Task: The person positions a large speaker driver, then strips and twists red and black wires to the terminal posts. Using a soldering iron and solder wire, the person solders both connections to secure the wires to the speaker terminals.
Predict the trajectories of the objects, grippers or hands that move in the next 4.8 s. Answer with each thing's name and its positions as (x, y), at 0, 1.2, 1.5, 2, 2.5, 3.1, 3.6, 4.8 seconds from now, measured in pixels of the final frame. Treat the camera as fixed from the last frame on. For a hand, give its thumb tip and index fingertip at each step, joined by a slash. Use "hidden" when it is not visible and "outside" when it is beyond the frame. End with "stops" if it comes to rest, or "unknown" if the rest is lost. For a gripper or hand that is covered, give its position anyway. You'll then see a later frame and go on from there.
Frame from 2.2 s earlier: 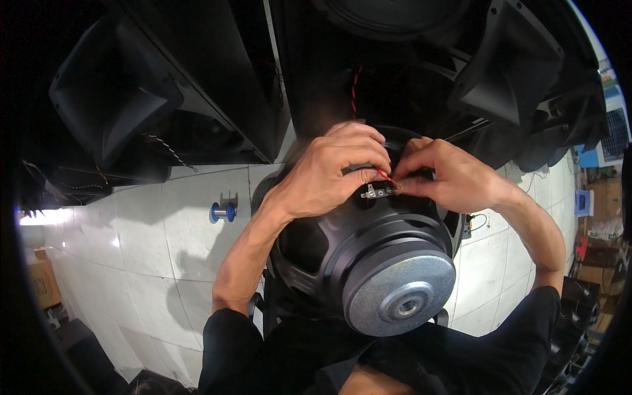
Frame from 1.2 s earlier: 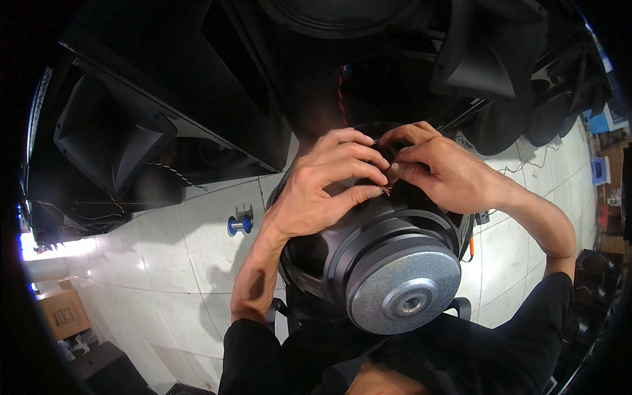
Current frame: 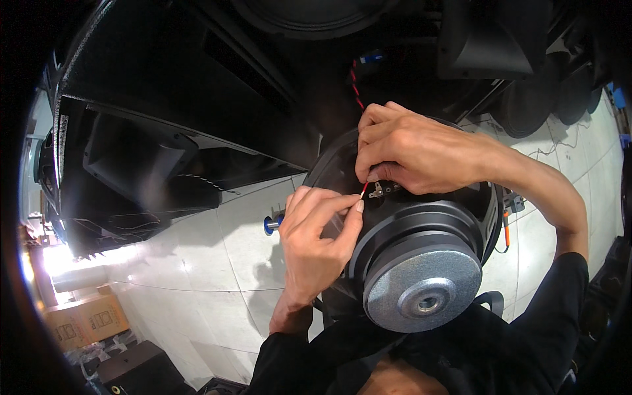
left hand: (355, 208)/(353, 201) (363, 198)/(361, 193) (365, 194)/(358, 190) (359, 185)/(353, 183) (360, 204)/(365, 189) (365, 199)/(369, 196) (368, 195)/(371, 206) (364, 206)/(369, 195)

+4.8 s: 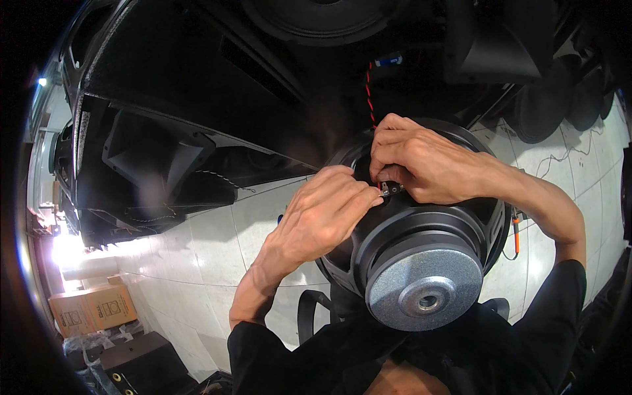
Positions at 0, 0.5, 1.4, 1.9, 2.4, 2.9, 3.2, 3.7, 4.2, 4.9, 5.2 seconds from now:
blue spool of solder wire: (280, 219) (280, 219) (280, 219) (280, 219) (280, 219) (280, 219) (280, 219) (292, 219) (270, 209) (379, 187) (381, 181)
twisted red and black wire: (372, 118) (372, 121) (372, 121) (372, 123) (372, 125) (377, 133) stops
left hand: (372, 206)/(377, 195) (376, 196)/(372, 190) (381, 196)/(379, 204) (377, 191)/(376, 197) (383, 195)/(380, 202) (384, 188)/(380, 198) (339, 171)/(341, 166) (289, 216)/(289, 223) (274, 203)/(275, 207) (415, 227)/(393, 151) (395, 211)/(406, 148)
right hand: (389, 180)/(382, 175) (390, 179)/(382, 176) (389, 180)/(382, 174) (391, 179)/(382, 175) (392, 179)/(382, 174) (407, 151)/(393, 141) (462, 140)/(449, 125) (557, 173)/(556, 164) (566, 204)/(565, 193) (454, 210)/(456, 184) (468, 172)/(467, 154)

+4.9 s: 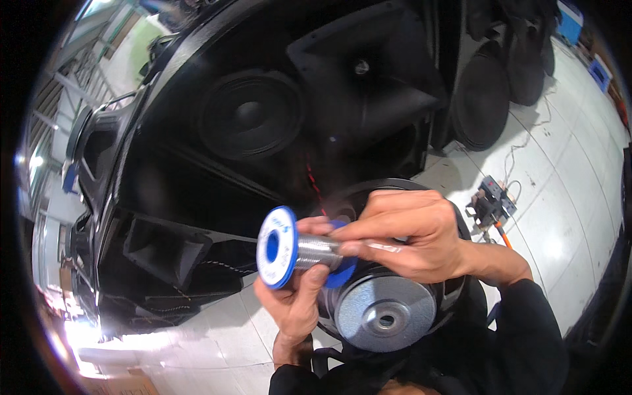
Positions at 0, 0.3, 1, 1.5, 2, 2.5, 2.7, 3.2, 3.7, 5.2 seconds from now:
blue spool of solder wire: (304, 250) (310, 246) (272, 224) (252, 236) (261, 253) (272, 280) (283, 289) (299, 287) (295, 285) (307, 286)
orange-handled soldering iron: (501, 230) (501, 230) (501, 230) (501, 230) (510, 239) (511, 209) (444, 223) (421, 218) (416, 224) (413, 231)
left hand: (327, 268)/(304, 225) (309, 262)/(322, 218) (272, 237)/(264, 210) (246, 247)/(244, 226) (272, 260)/(256, 233) (291, 286)/(270, 264) (299, 300)/(279, 279) (309, 299)/(291, 289) (308, 296)/(291, 284) (315, 301)/(299, 288)
right hand: (348, 250)/(338, 234) (351, 222)/(347, 210) (455, 186)/(449, 179) (517, 238)/(510, 224) (520, 253)/(513, 246) (549, 215)/(541, 197) (506, 213)/(492, 196) (475, 204)/(464, 194) (483, 215)/(463, 194) (475, 214)/(454, 204)

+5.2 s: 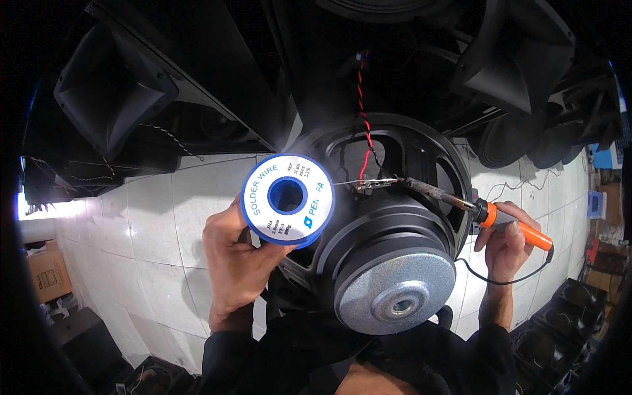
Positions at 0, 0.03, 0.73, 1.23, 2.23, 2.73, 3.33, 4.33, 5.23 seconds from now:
blue spool of solder wire: (287, 200) (287, 200) (291, 195) (296, 194) (293, 195) (293, 194) (297, 195) (304, 196) (274, 192)
orange-handled soldering iron: (484, 212) (484, 213) (484, 211) (484, 215) (483, 214) (483, 213) (483, 216) (477, 229) (474, 231)
left hand: (301, 230)/(286, 204) (301, 232)/(286, 205) (302, 227)/(287, 200) (307, 225)/(290, 198) (302, 226)/(287, 199) (305, 226)/(288, 199) (307, 226)/(291, 199) (312, 228)/(294, 197) (295, 222)/(271, 191)
right hand: (510, 227)/(493, 203) (510, 228)/(493, 204) (510, 227)/(493, 202) (504, 236)/(495, 203) (511, 234)/(493, 206) (510, 229)/(492, 202) (509, 236)/(493, 207) (491, 257)/(491, 227) (488, 257)/(488, 228)

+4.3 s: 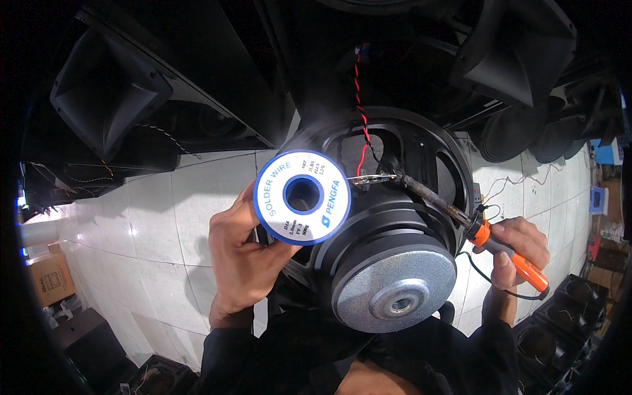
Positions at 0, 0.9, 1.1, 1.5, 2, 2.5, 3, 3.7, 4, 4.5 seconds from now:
blue spool of solder wire: (301, 197) (271, 194) (271, 194) (271, 195) (272, 194) (274, 194) (252, 196) (250, 213) (254, 212) (260, 211)
orange-handled soldering iron: (478, 231) (474, 232) (475, 232) (474, 232) (473, 232) (473, 232) (490, 223) (463, 216) stops
left hand: (309, 230)/(291, 199) (292, 225)/(267, 193) (294, 223)/(269, 194) (294, 225)/(269, 194) (293, 225)/(268, 194) (296, 224)/(271, 193) (283, 220)/(252, 186) (272, 240)/(252, 212) (275, 237)/(254, 210) (278, 240)/(261, 212)
right hand: (492, 260)/(492, 228) (489, 259)/(489, 229) (490, 259)/(489, 229) (490, 263)/(489, 229) (493, 265)/(489, 230) (491, 264)/(488, 231) (510, 253)/(505, 221) (492, 245)/(477, 208) stops

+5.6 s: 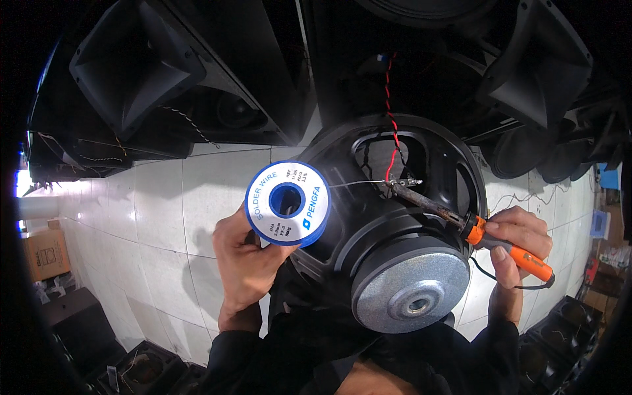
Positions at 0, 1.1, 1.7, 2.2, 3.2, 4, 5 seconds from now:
blue spool of solder wire: (287, 202) (285, 202) (273, 201) (272, 201) (280, 204) (296, 202) (272, 202)
left hand: (301, 236)/(286, 205) (303, 232)/(286, 202) (294, 227)/(276, 196) (296, 226)/(275, 196) (296, 233)/(279, 204) (311, 234)/(294, 200) (293, 229)/(273, 199)

